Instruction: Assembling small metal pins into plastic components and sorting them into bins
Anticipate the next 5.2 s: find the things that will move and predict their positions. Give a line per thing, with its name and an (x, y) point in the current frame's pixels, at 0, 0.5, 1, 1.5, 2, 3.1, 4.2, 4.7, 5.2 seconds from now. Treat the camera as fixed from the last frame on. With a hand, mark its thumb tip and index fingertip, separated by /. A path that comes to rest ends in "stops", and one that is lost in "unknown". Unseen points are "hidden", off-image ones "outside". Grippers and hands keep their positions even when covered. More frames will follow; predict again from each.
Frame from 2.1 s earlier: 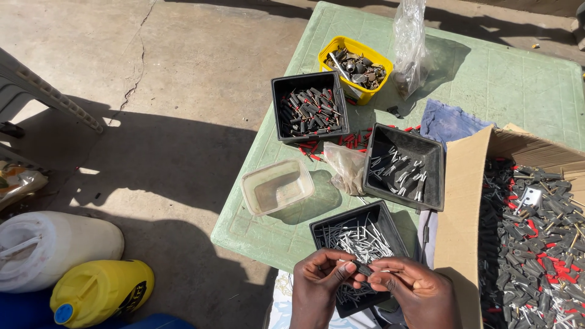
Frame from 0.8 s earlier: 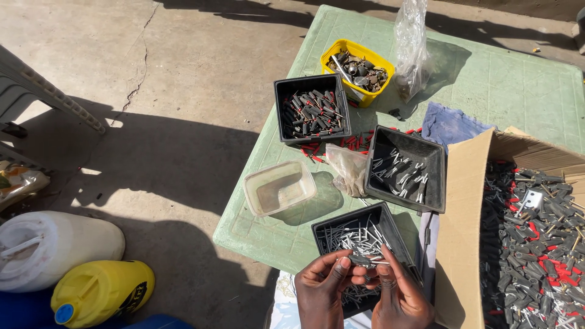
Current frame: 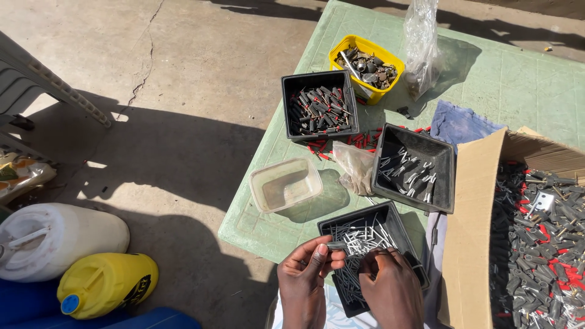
dark grey plastic sleeve: (336, 246) (352, 256) (356, 260) (368, 266) (355, 262) (357, 261) (359, 258) (358, 263) (356, 263)
thin silver metal pin: hidden (388, 263) (392, 266) (384, 266) (376, 264) (382, 264) (383, 266) (376, 269) (372, 270)
left hand: (326, 246)/(329, 236) (339, 252)/(344, 244) (343, 256)/(349, 250) (344, 260)/(359, 254) (340, 260)/(347, 254) (345, 260)/(351, 254) (346, 259)/(351, 252) (347, 264)/(353, 258) (345, 265)/(350, 256)
right hand: (367, 267)/(373, 268) (418, 266)/(403, 272) (425, 269)/(406, 271) (409, 272)/(382, 260) (400, 268)/(378, 251) (406, 266)/(394, 263) (396, 270)/(390, 276) (393, 272)/(383, 272) (384, 273)/(377, 277)

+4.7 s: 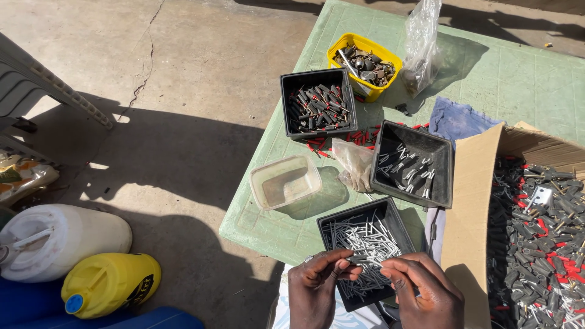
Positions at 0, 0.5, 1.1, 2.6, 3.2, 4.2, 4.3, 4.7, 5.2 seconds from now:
dark grey plastic sleeve: (356, 258) (354, 258) (361, 258) (350, 252) (324, 244) (348, 252) (352, 254) (355, 257) (351, 254)
thin silver metal pin: hidden hidden hidden hidden hidden (406, 245) (394, 251) (385, 251) (377, 255)
left hand: (346, 259)/(352, 253) (344, 260)/(349, 252) (343, 254)/(355, 251) (339, 253)/(346, 246) (318, 248)/(323, 240) (338, 255)/(346, 246) (342, 257)/(349, 247) (347, 262)/(352, 248) (343, 260)/(347, 248)
right hand: (391, 267)/(382, 266) (383, 268)/(375, 271) (394, 264)/(389, 261) (409, 251)/(405, 230) (369, 273)/(374, 274) (423, 243)/(423, 239) (413, 246)/(413, 242) (405, 249)/(403, 248) (396, 257)/(392, 256)

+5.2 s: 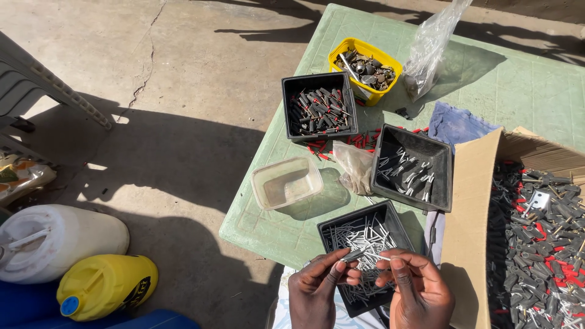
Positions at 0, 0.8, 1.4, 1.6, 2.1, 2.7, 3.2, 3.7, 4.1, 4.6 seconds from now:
dark grey plastic sleeve: (352, 256) (348, 255) (356, 260) (357, 262) (359, 260) (363, 262) (366, 257) (353, 254) (334, 246) (341, 255)
thin silver metal pin: (378, 257) (392, 252) (378, 260) (379, 263) (378, 259) (387, 257) (379, 256) hidden hidden hidden
left hand: (344, 262)/(347, 249) (340, 259)/(344, 246) (346, 264)/(354, 255) (348, 265)/(356, 256) (350, 263)/(356, 254) (353, 265)/(359, 256) (351, 264)/(362, 250) (344, 259)/(349, 249) (327, 253)/(331, 241) (333, 256)/(342, 249)
right hand: (397, 259)/(393, 257) (388, 262)/(386, 251) (393, 262)/(383, 255) (391, 259)/(386, 260) (396, 257)/(394, 255) (400, 255)/(405, 247) (382, 260)/(386, 254) (392, 256)/(391, 246) (376, 264)/(371, 253) (427, 261)/(417, 260)

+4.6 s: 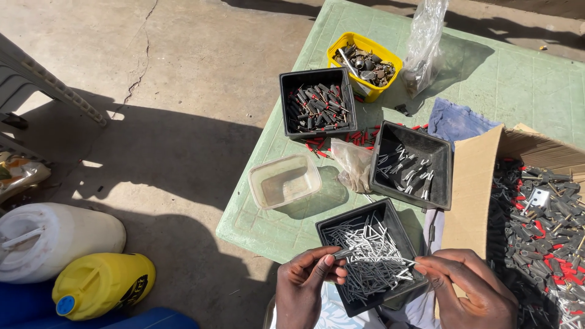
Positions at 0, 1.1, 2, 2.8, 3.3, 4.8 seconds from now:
dark grey plastic sleeve: (340, 255) (350, 265) (365, 273) (370, 278) (377, 279) (387, 285)
thin silver metal pin: (408, 261) (400, 270) (378, 273) (379, 278) (392, 278) (400, 280)
left hand: (332, 256)/(340, 248) (339, 267)/(348, 259) (354, 277)/(363, 268) (369, 282)/(371, 273) (374, 282)/(377, 276) (384, 293)/(386, 280)
right hand: (428, 261)/(417, 260) (416, 272)/(413, 270) (385, 277)/(381, 270) (387, 277)/(375, 271) (388, 281)/(381, 273) (391, 292)/(387, 274)

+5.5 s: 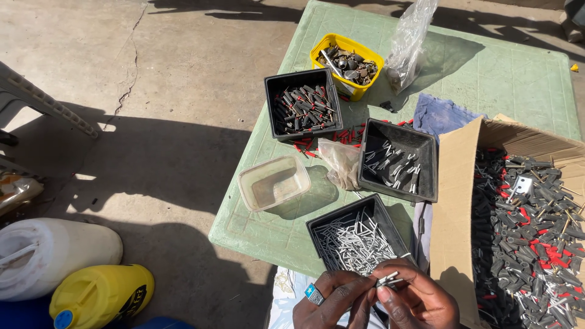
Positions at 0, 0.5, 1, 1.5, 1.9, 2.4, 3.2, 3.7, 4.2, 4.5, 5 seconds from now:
dark grey plastic sleeve: (375, 283) (383, 285) (389, 286) (399, 287) (401, 283) hidden hidden hidden hidden hidden hidden
thin silver metal pin: (388, 277) (395, 279) (405, 283) (416, 288) (416, 283) hidden hidden hidden hidden hidden hidden
left hand: (375, 286)/(373, 281) (391, 288)/(381, 283) (388, 289)/(387, 280) (397, 291)/(400, 281) (412, 282)/(407, 274) (423, 162)/(417, 157) (323, 264)/(322, 260) (345, 280)/(351, 270) unknown
right hand: (381, 291)/(375, 273) (390, 291)/(383, 278) (394, 300)/(389, 283) (404, 296)/(401, 285) (402, 294)/(398, 280) (473, 321)/(456, 278) (503, 285)/(518, 259) (531, 282)/(521, 278) (512, 261)/(516, 248) (519, 262)/(516, 257) (544, 262)/(531, 250)

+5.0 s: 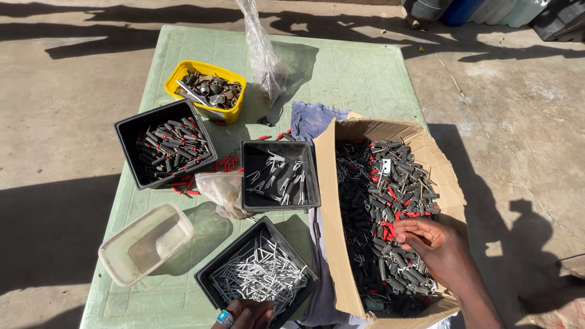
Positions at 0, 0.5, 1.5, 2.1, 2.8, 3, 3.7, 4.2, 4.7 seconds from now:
dark grey plastic sleeve: hidden (399, 255) (261, 311) (219, 312) (249, 328) outside (217, 322) (224, 319) (227, 315)
left hand: (268, 311)/(270, 301) (276, 311)/(279, 303) (253, 322)/(251, 306) (212, 314)/(223, 298) outside/(244, 318) outside/(237, 318) (208, 325)/(215, 310) (214, 322)/(225, 307) (218, 317)/(229, 303)
right hand: (404, 233)/(396, 225) (396, 265)/(393, 251) (279, 298)/(274, 286) (282, 286)/(276, 276) outside/(247, 301) (289, 305)/(271, 273) (261, 274)/(255, 254) (249, 265)/(243, 257) (249, 266)/(243, 259)

